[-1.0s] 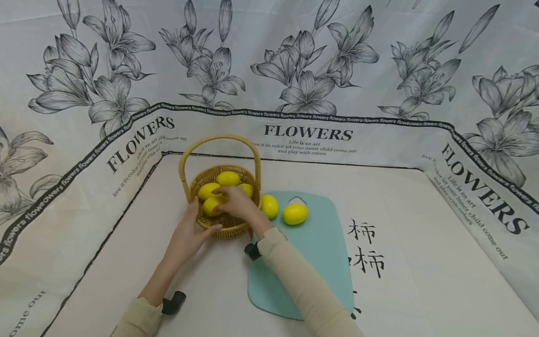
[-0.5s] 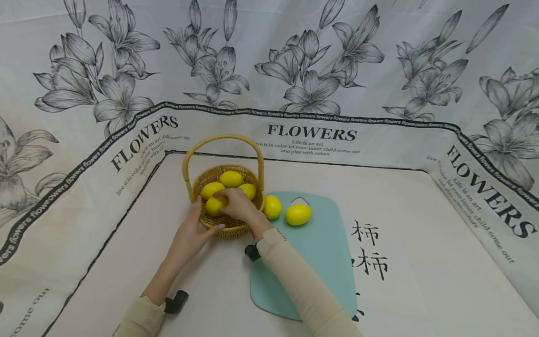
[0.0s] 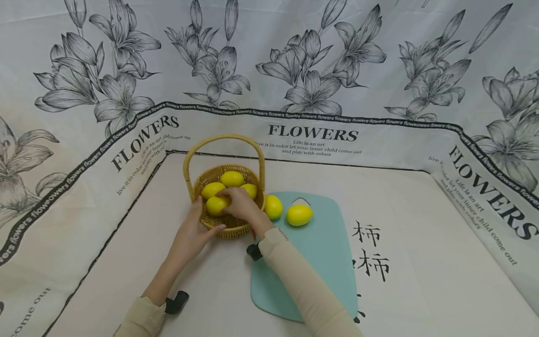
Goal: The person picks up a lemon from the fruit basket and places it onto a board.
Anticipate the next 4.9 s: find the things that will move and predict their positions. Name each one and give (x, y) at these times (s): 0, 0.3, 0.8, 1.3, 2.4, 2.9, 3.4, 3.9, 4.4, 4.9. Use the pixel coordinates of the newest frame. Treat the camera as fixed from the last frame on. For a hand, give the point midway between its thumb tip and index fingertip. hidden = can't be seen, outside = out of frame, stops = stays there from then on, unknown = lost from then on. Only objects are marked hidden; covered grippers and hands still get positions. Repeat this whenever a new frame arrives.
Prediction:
yellow lemon: (216, 206) (216, 205) (217, 205) (220, 204) (227, 200) (235, 196) (248, 193) (263, 188) (281, 190) (309, 197)
right hand: (227, 203) (227, 203) (229, 202) (232, 202) (237, 198) (246, 193) (259, 189) (273, 186) (292, 189) (322, 197)

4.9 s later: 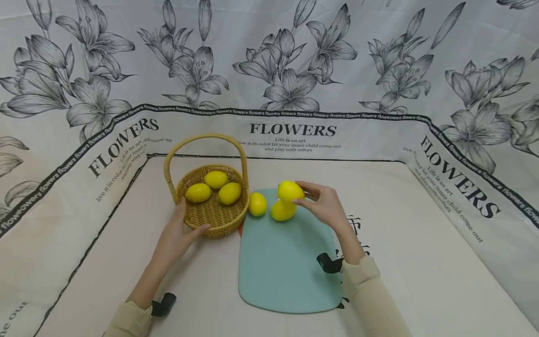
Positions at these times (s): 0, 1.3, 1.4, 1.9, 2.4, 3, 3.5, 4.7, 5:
yellow lemon: (291, 192) (313, 217) (313, 217) (311, 218) stops
right hand: (302, 191) (325, 214) (324, 214) (323, 215) (322, 216) (324, 215) (322, 207) (270, 184) (262, 183)

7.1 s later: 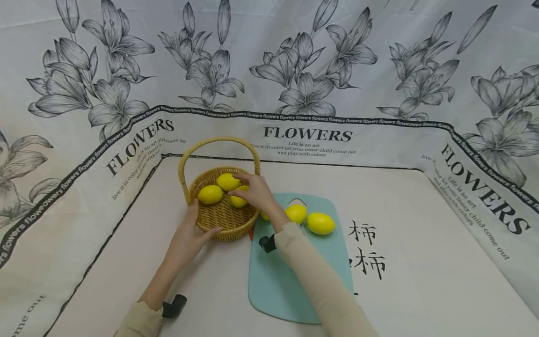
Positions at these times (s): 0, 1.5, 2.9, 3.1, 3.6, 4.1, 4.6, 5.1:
yellow lemon: (240, 197) (236, 197) (233, 197) (233, 196) (233, 194) (236, 193) (244, 193) (257, 198)
right hand: (240, 184) (243, 195) (240, 195) (240, 194) (240, 192) (245, 190) (253, 191) (265, 195)

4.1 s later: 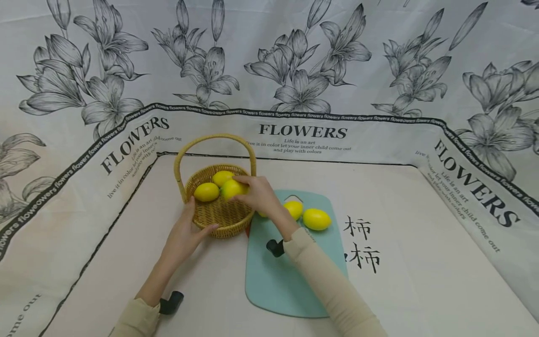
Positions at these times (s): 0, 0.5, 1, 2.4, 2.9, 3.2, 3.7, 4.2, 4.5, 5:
yellow lemon: (232, 190) (240, 190) (253, 195) (276, 214) (271, 222) (270, 228) stops
right hand: (241, 188) (249, 188) (261, 192) (282, 211) (277, 221) (276, 226) stops

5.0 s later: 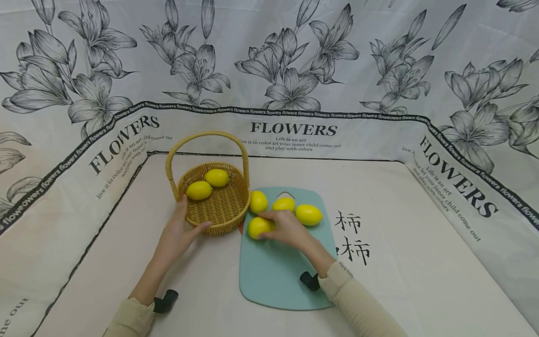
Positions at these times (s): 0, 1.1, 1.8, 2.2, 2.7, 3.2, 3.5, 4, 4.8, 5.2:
right hand: (266, 225) (262, 218) (252, 204) (244, 197) (234, 190) (228, 185) (223, 181) (212, 179) (202, 178) (201, 182)

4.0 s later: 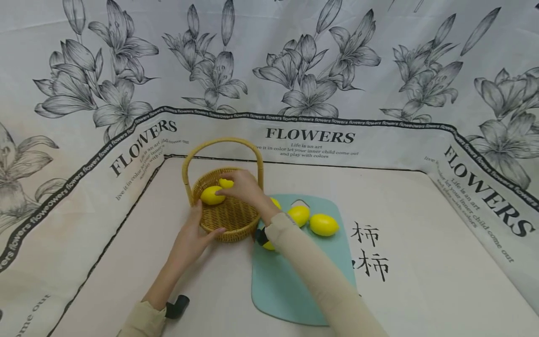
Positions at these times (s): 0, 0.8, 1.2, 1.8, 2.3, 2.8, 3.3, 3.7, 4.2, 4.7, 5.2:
yellow lemon: (213, 195) (213, 195) (212, 195) (211, 194) (211, 193) (211, 190) (214, 189) (216, 188) (220, 188) (225, 189) (233, 190)
right hand: (226, 184) (216, 183) (216, 186) (218, 191) (219, 192) (219, 189) (222, 190) (225, 189) (229, 187) (235, 188) (243, 188)

